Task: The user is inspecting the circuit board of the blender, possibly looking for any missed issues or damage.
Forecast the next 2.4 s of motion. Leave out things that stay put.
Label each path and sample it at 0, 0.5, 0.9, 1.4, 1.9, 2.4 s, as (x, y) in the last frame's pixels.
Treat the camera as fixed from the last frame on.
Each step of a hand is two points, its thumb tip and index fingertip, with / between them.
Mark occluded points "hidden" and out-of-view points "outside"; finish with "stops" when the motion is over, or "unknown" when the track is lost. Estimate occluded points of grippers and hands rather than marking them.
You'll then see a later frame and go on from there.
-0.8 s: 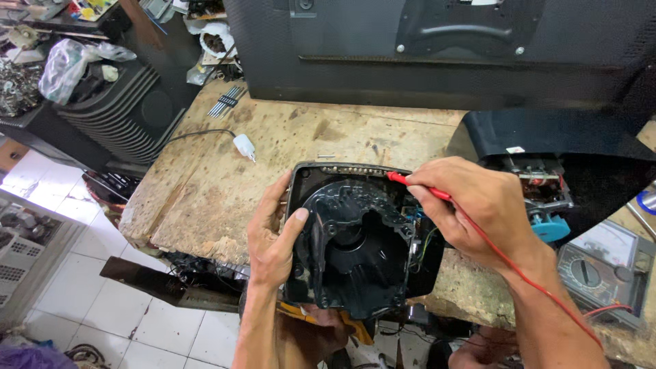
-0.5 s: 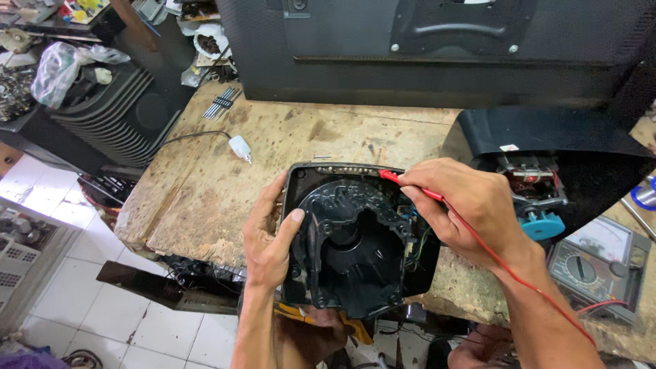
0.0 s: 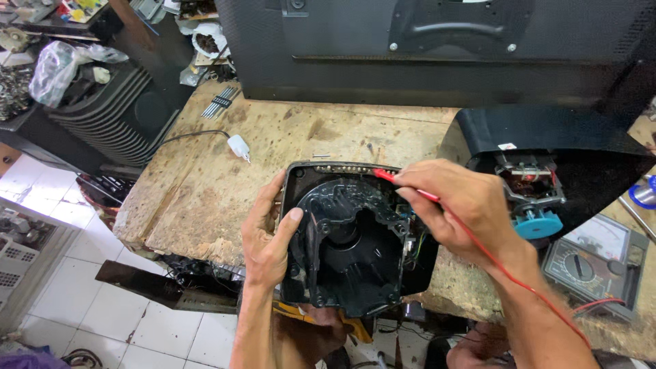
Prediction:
red multimeter probe: (407, 187) (392, 184) (373, 183) (377, 179) (382, 181) (397, 183)
right hand: (405, 192)/(397, 185) (389, 191)/(382, 182) (374, 189)/(364, 181) (376, 187)/(367, 181) (384, 186)/(375, 181) (398, 191)/(390, 180)

